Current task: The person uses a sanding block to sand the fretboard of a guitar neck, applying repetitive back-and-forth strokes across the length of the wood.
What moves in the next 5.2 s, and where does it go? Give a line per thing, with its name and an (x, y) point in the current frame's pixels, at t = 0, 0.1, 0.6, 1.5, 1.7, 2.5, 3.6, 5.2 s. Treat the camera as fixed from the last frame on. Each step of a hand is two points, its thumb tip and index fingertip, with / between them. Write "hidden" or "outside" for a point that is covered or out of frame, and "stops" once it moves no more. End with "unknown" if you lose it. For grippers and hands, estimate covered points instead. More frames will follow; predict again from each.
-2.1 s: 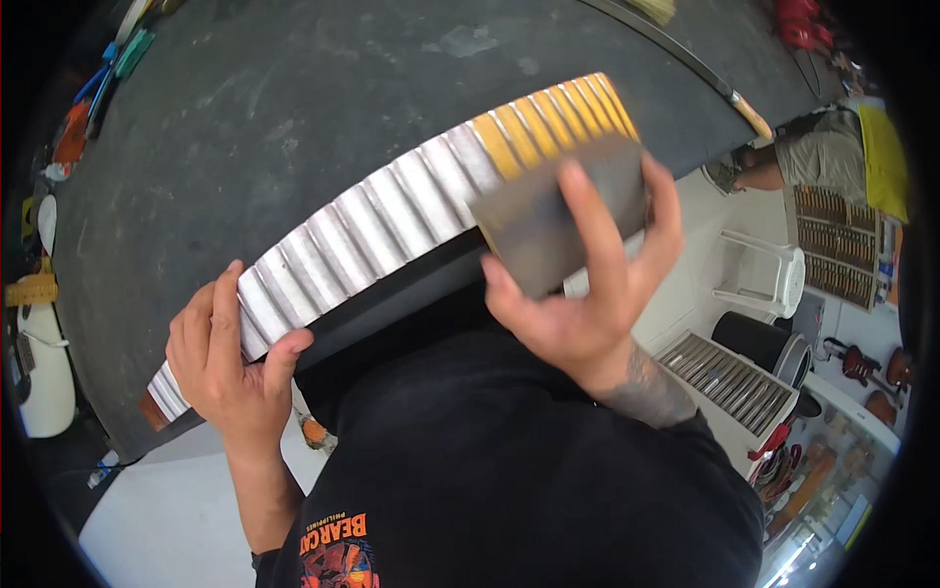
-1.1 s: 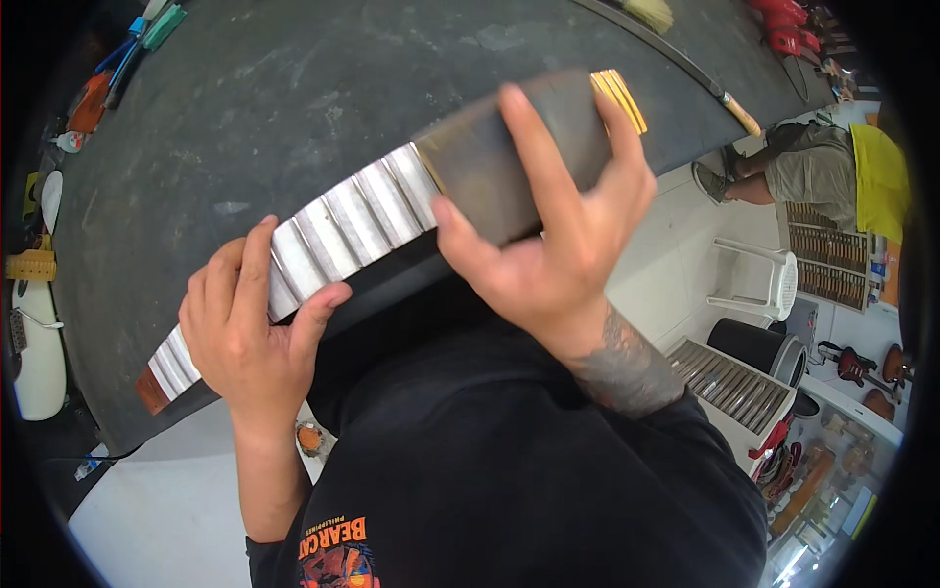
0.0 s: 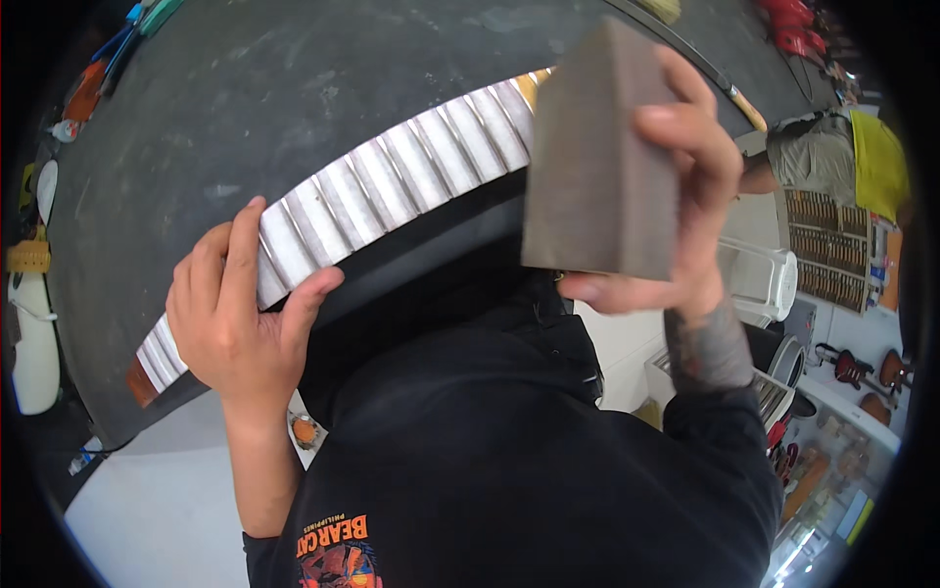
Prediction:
gray sanding block: (599, 159) (553, 163) (575, 173) (701, 172) (696, 159) (635, 222) (491, 150) (458, 249)
taped guitar neck: (367, 194) (363, 196) (351, 209) (396, 213) (400, 214) (418, 231) (361, 240) (396, 222)
left hand: (346, 271)/(257, 205) (343, 269)/(253, 203) (358, 281)/(255, 204) (321, 312)/(238, 237) (324, 316)/(236, 238) (365, 307)/(281, 247) (269, 382)/(177, 299) (260, 369)/(182, 291)
right hand: (559, 269)/(661, 74) (546, 268)/(574, 95) (572, 231)/(520, 160) (676, 251)/(701, 130) (669, 235)/(698, 111) (586, 211)/(644, 149) (449, 209)/(466, 137) (380, 274)/(406, 200)

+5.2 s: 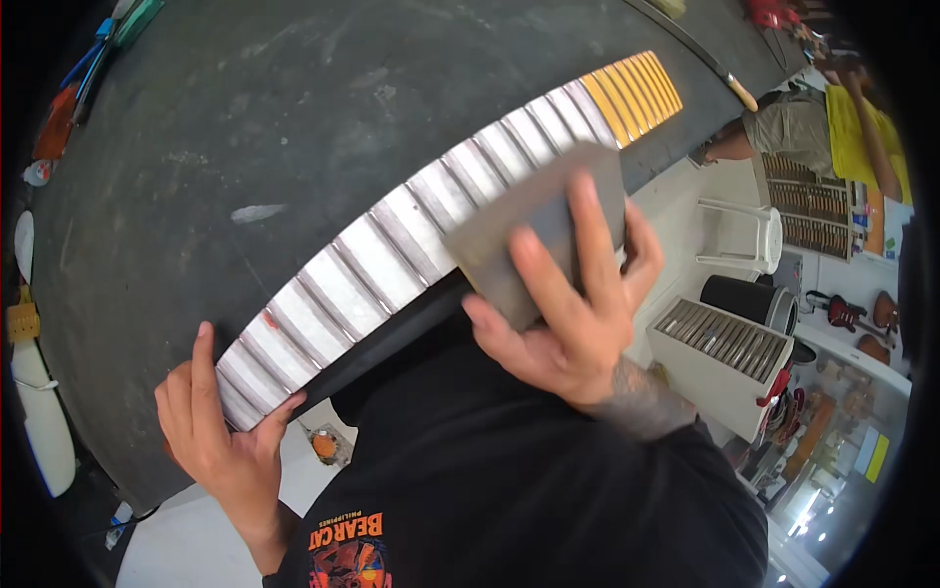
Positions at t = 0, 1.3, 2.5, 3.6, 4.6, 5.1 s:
gray sanding block: (538, 235) (539, 274) (463, 279) (392, 271) (405, 241) (462, 308)
taped guitar neck: (433, 218) (426, 208) (422, 191) (400, 242) (408, 225) (404, 231)
left hand: (305, 397)/(202, 327) (303, 390)/(198, 324) (299, 382)/(204, 319) (299, 375)/(208, 314) (273, 402)/(233, 310) (276, 403)/(235, 303)
right hand: (449, 271)/(485, 190) (475, 344)/(507, 276) (410, 338)/(421, 269) (363, 330)/(357, 252) (358, 335)/(359, 260) (394, 337)/(414, 253)

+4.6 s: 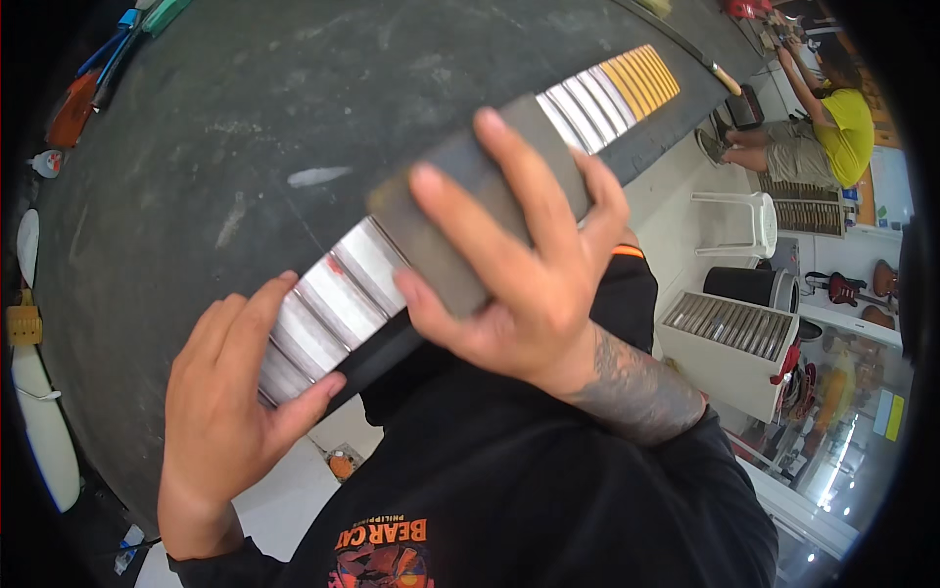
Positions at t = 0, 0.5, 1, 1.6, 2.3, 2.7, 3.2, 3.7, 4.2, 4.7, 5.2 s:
gray sanding block: (477, 206) (537, 262) (435, 202) (607, 235) (569, 240) (522, 170) (578, 239) (623, 169) (655, 195) (652, 126) (661, 103)
taped guitar neck: (470, 198) (470, 202) (446, 197) (491, 196) (486, 216) (486, 198) (477, 199) (467, 209) (474, 207) (460, 204) (450, 182)
left hand: (323, 390)/(287, 284) (328, 390)/(289, 276) (321, 379)/(288, 278) (337, 383)/(294, 319) (349, 365)/(285, 324) (336, 370)/(263, 331) (341, 371)/(258, 337) (327, 379)/(250, 347) (324, 384)/(253, 354) (329, 378)/(245, 349) (316, 373)/(237, 346)
right hand: (423, 306)/(439, 220) (463, 304)/(497, 209) (404, 290)/(405, 197) (535, 297)/(589, 213) (498, 299)/(543, 231) (464, 264)/(482, 167) (516, 304)/(554, 243) (556, 222)/(607, 145) (585, 243)/(632, 176) (595, 146)/(638, 83) (611, 133)/(655, 72)

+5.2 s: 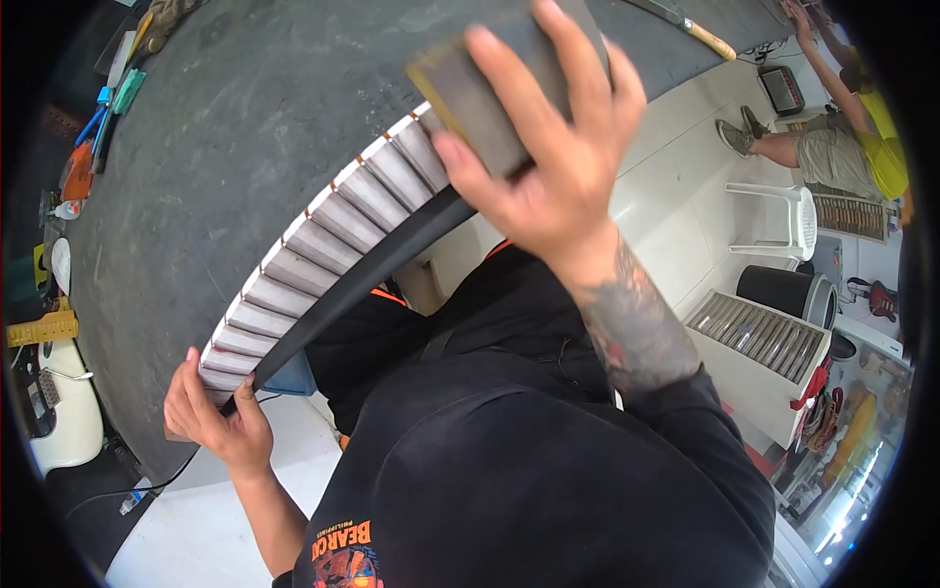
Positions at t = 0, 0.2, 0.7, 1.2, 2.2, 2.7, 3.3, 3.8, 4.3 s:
gray sanding block: (507, 85) (506, 84) (559, 108) (521, 29) (347, 163) (332, 141) (428, 177) (414, 218) (344, 327)
taped guitar neck: (360, 203) (367, 216) (373, 216) (373, 213) (354, 235) (333, 252) (361, 212) (362, 212) (336, 220)
left hand: (244, 370)/(186, 350) (246, 376)/(190, 357) (243, 380)/(188, 360) (245, 379)/(187, 359) (259, 366)/(205, 338) (235, 418)/(173, 385) (268, 360)/(211, 336) stops
right hand: (447, 143)/(474, 49) (456, 150)/(481, 60) (496, 150)/(528, 69) (482, 99)/(504, 6) (321, 241)/(285, 150) (318, 181)/(291, 97) (394, 226)/(388, 146) (373, 240)/(365, 162) (331, 347)/(299, 291)

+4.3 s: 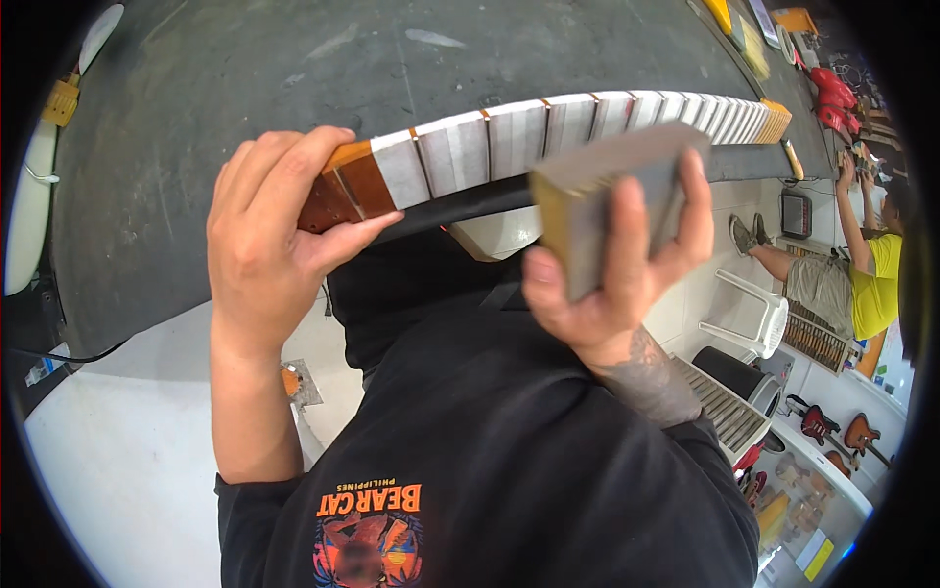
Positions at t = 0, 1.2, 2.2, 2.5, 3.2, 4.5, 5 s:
gray sanding block: (617, 206) (500, 173) (454, 94) (469, 121) (497, 150) (434, 86) (526, 264)
taped guitar neck: (624, 121) (595, 125) (640, 119) (639, 117) (642, 115) (661, 119) (605, 107)
left hand: (370, 214)/(340, 139) (366, 207)/(351, 140) (361, 199)/(343, 133) (359, 198)/(348, 132) (365, 205)/(348, 133) (367, 204)/(340, 134) (371, 199)/(340, 119)
right hand: (534, 226)/(606, 148) (424, 200)/(441, 113) (396, 169)/(424, 67) (403, 178)/(437, 89) (412, 194)/(456, 83) (404, 218)/(436, 136) (461, 316)/(494, 269)

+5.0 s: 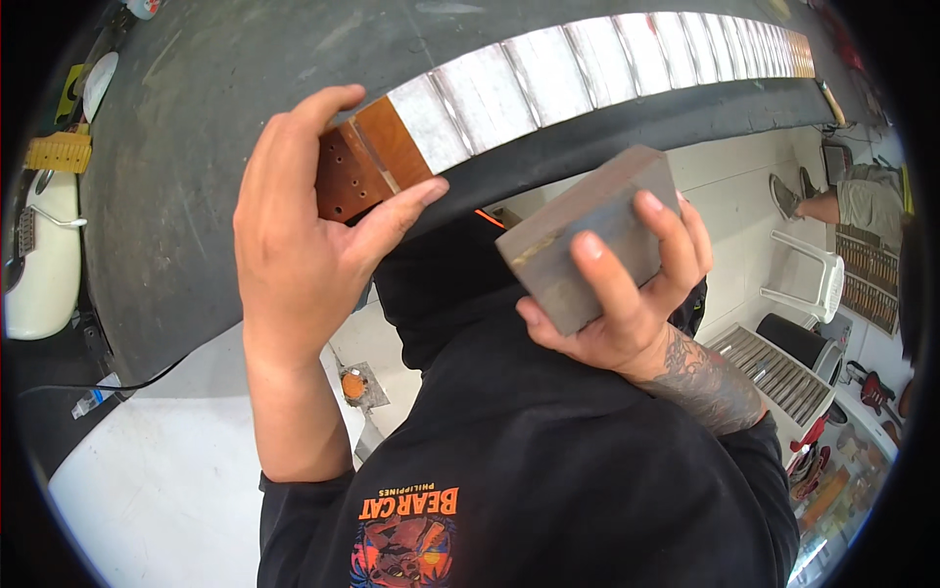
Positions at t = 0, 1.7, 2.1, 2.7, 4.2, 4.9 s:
gray sanding block: (590, 238) (546, 59) (586, 112) (683, 47) (739, 60) (799, 166)
taped guitar neck: (646, 54) (639, 53) (645, 55) (598, 90) (550, 105) (453, 115)
left hand: (412, 187)/(362, 105) (424, 226)/(352, 133) (416, 218)/(341, 135) (392, 239)/(311, 163) (348, 254)/(265, 191) (244, 299)/(158, 222)
right hand: (526, 303)/(557, 246) (484, 132)/(508, 9) (507, 187)/(547, 69) (635, 103)/(669, 9) (703, 80)/(730, 12) (766, 197)/(787, 143)

